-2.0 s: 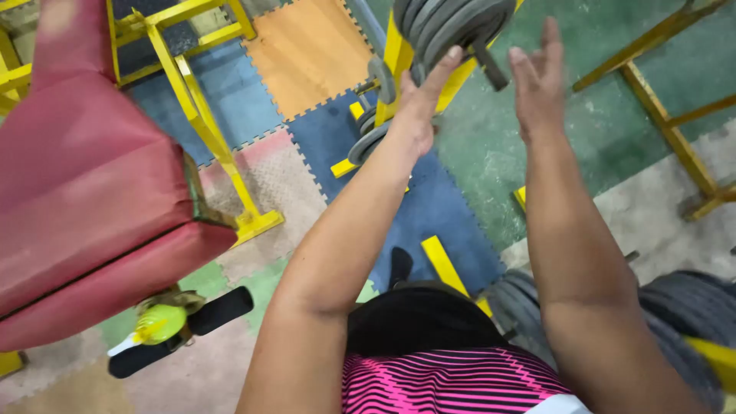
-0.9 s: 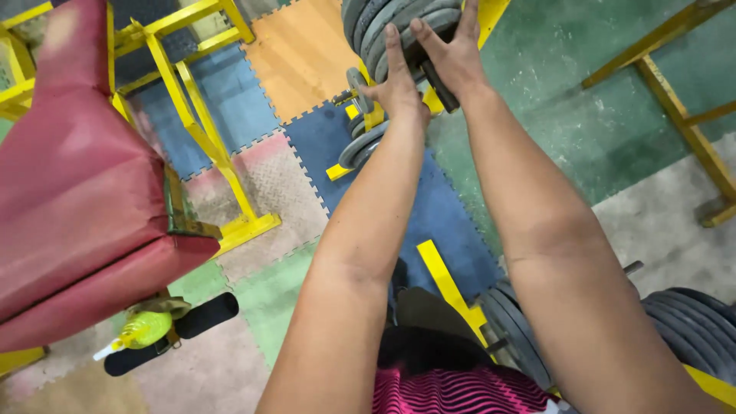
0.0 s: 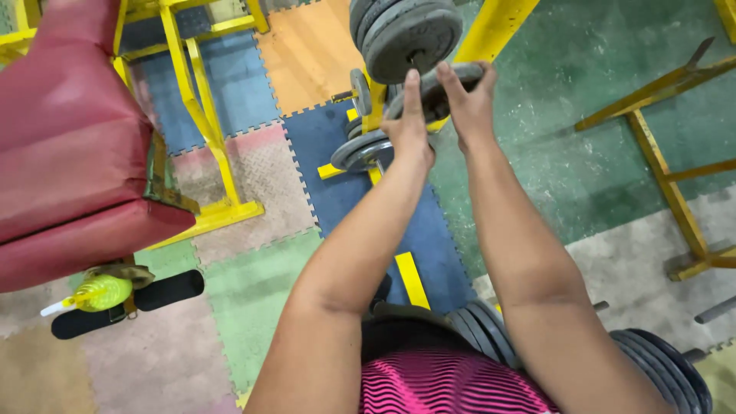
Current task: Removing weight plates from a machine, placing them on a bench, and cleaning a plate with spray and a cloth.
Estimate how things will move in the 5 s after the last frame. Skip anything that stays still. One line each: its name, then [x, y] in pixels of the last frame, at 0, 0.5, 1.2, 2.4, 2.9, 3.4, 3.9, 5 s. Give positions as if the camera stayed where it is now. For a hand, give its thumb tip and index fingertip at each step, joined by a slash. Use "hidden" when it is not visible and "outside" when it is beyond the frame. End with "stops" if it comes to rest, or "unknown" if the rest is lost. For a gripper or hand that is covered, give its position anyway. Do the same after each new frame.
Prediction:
light grey weight plate: [436, 93] [432, 164] [160, 198] outside outside outside outside outside
left hand: [417, 75]/[407, 77] [402, 142]/[404, 151] [173, 221]/[140, 223] outside outside outside outside [213, 262]/[171, 200]
right hand: [444, 68]/[474, 60] [459, 164]/[483, 141] [180, 189]/[169, 149] outside outside outside outside [252, 236]/[287, 212]

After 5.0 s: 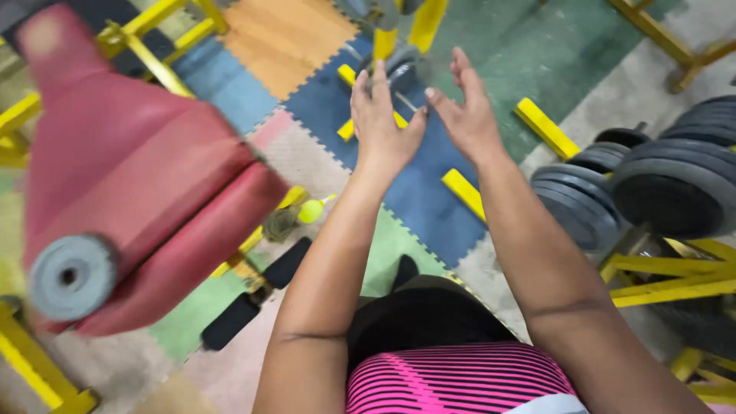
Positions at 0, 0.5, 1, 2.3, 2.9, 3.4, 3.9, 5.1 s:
grey lettered weight plate: hidden hidden hidden outside outside [485, 10] [330, 120] [154, 201]
left hand: [425, 114]/[377, 62] [459, 48]/[388, 29] outside outside outside/[491, 0] [481, 4]/[420, 56] [337, 139]/[287, 164] [159, 227]/[116, 236]
right hand: [430, 95]/[459, 51] [489, 21]/outside outside outside outside outside [347, 88]/[323, 61] [157, 171]/[160, 163]

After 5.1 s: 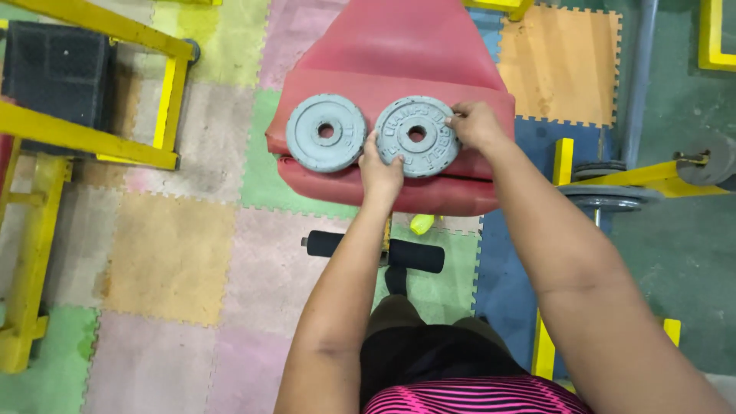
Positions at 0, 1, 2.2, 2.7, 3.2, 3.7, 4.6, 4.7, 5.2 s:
grey weight plate: hidden hidden outside outside outside outside [506, 154] [504, 150] [498, 148]
left hand: [402, 157]/[370, 131] [568, 178]/[541, 124] outside outside outside outside [484, 169]/[460, 149] [481, 164]/[458, 140] [479, 167]/[462, 152]
right hand: [446, 119]/[450, 113] [617, 132]/[634, 120] outside outside outside outside [549, 150]/[537, 151] [544, 145]/[532, 152] [532, 146]/[523, 145]

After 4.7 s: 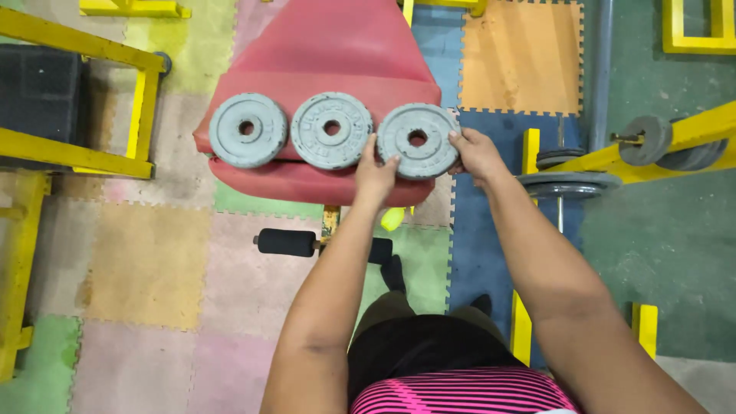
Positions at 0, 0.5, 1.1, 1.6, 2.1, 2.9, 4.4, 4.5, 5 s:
dark blue-grey weight plate: outside outside outside outside outside outside outside outside [452, 168]
left hand: [396, 154]/[371, 133] [394, 158]/[377, 144] [401, 168]/[367, 141] [534, 155]/[482, 117] outside outside outside outside/[679, 226] [421, 169]/[398, 167]
right hand: [450, 133]/[443, 140] [440, 134]/[436, 134] [434, 135]/[442, 139] [578, 129]/[615, 109] outside outside outside outside [489, 155]/[489, 143]

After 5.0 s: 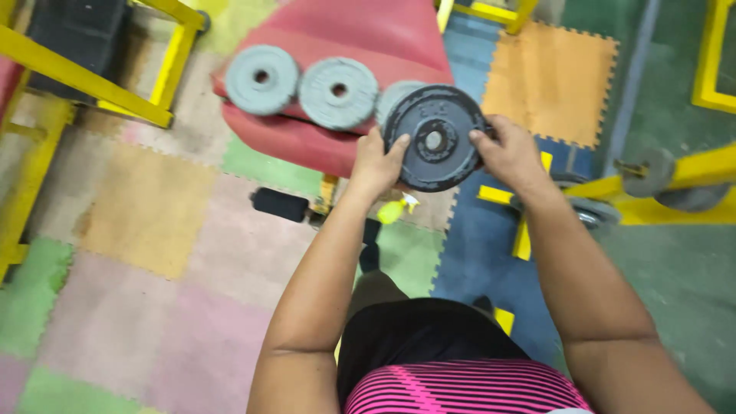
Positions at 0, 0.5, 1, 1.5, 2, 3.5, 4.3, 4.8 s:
dark blue-grey weight plate: [435, 138] [311, 84] [296, 83] [297, 86] [290, 86] stops
left hand: [407, 137]/[387, 134] [282, 81]/[265, 63] [265, 72]/[255, 59] [267, 76]/[256, 65] [370, 52]/[342, 0] outside outside outside
right hand: [474, 134]/[477, 124] [337, 75]/[352, 77] [322, 76]/[336, 73] [319, 80]/[334, 68] [401, 46]/[405, 20] outside outside outside

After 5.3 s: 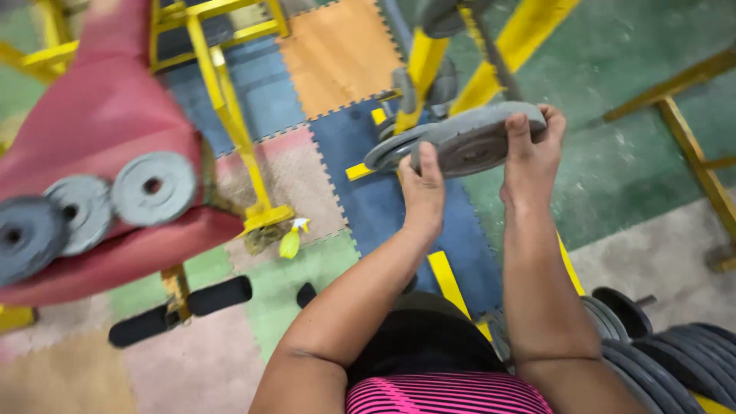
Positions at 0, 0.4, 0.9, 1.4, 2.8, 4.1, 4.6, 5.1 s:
larger grey weight plate: [474, 140] [267, 153] [98, 195] [100, 197] [113, 202] stops
left hand: [428, 146]/[425, 151] [246, 178]/[217, 176] [64, 214]/[46, 228] [54, 217]/[32, 211] [173, 123]/[117, 81] [486, 32]/outside [485, 28]/outside [479, 26]/outside
right hand: [519, 116]/[535, 106] [261, 154]/[304, 112] [92, 197]/[122, 148] [83, 202]/[114, 165] [190, 119]/[164, 79] [486, 24]/outside [486, 26]/outside unknown

